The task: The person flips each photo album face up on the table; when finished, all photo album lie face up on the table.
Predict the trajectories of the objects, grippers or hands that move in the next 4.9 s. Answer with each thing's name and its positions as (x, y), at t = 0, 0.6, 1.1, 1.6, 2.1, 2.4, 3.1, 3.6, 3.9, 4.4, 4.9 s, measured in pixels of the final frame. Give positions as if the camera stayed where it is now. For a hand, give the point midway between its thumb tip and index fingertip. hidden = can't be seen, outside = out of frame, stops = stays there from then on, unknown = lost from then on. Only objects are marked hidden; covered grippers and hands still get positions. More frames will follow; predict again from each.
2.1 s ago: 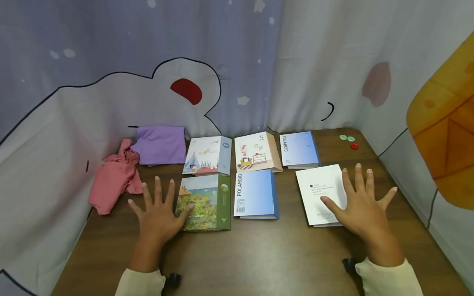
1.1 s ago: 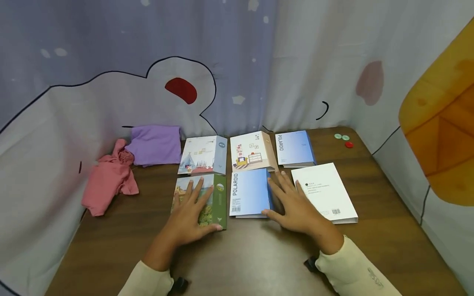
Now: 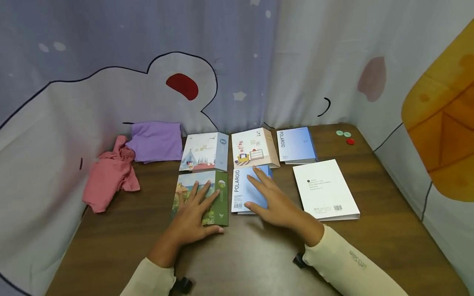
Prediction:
green landscape painting photo album: (201, 198) (201, 198) (200, 198) (203, 196) (207, 192) (210, 186) (210, 189) (204, 196) (203, 200) stops
left hand: (220, 207) (218, 207) (217, 206) (214, 203) (209, 198) (206, 192) (197, 190) (188, 196) (186, 199) (186, 202) (197, 198)
right hand: (244, 189) (218, 192) (216, 194) (213, 193) (212, 187) (212, 182) (206, 194) (207, 202) (207, 204) (202, 205) (212, 199)

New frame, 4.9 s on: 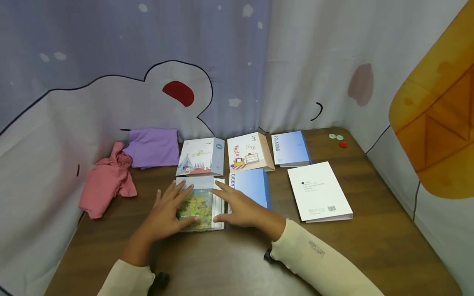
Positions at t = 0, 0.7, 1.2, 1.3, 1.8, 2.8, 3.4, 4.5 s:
blue Polaroid photo album: (250, 192) (250, 192) (249, 193) (250, 193) (250, 192) (259, 189) (251, 189) (249, 198)
left hand: (194, 201) (234, 199) (243, 197) (244, 198) (246, 200) (255, 193) (246, 193) (234, 202)
right hand: (209, 202) (249, 192) (253, 191) (255, 191) (257, 192) (260, 187) (255, 189) (249, 205)

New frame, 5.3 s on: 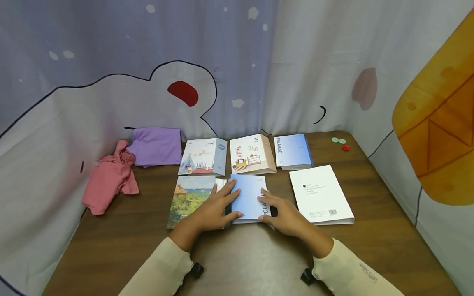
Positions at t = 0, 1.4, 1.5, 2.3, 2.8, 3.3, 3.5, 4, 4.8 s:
left hand: (239, 199) (273, 192) (278, 192) (310, 201) (310, 203) (309, 202) (307, 201) (309, 201) (310, 196)
right hand: (256, 207) (284, 187) (291, 185) (326, 182) (324, 187) (323, 188) (324, 188) (330, 184) (324, 180)

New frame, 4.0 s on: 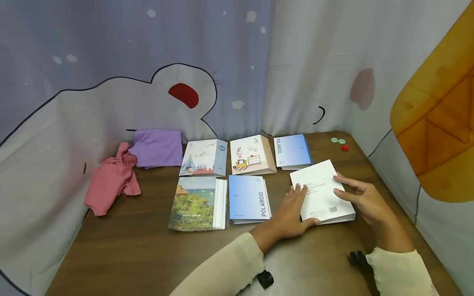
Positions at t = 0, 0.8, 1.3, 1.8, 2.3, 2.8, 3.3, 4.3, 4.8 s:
white photo album: (321, 192) (318, 188) (316, 188) (305, 188) (303, 193) (305, 196) (304, 201) stops
left hand: (309, 200) (309, 195) (313, 178) (297, 181) (289, 189) (290, 191) (290, 196) (292, 199) (292, 199)
right hand: (329, 183) (323, 180) (321, 180) (310, 185) (301, 195) (300, 200) (302, 200) stops

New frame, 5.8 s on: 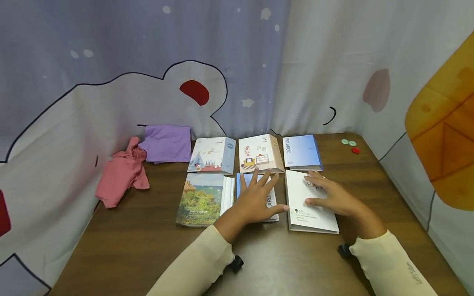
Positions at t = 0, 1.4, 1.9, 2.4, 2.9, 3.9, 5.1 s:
white and pale blue illustrated photo album: (212, 155) (213, 155) (212, 155) (213, 155) (217, 152) (221, 144) (214, 144)
left hand: (280, 189) (210, 156) (209, 159) (209, 160) (217, 162) (222, 155) (213, 147)
right hand: (300, 189) (226, 168) (224, 164) (221, 167) (223, 166) (226, 150) (212, 161)

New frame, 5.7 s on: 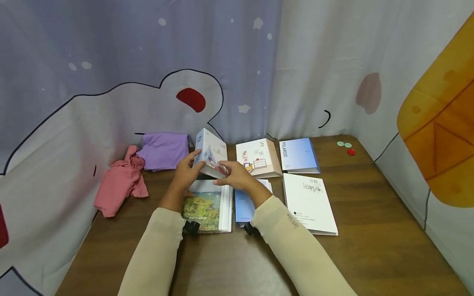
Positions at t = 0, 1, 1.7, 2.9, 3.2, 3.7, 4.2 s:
left hand: (201, 155) (200, 165) (216, 161) (251, 167) stops
right hand: (213, 171) (230, 165) (262, 163) (265, 164) (263, 164) (262, 161) (261, 160)

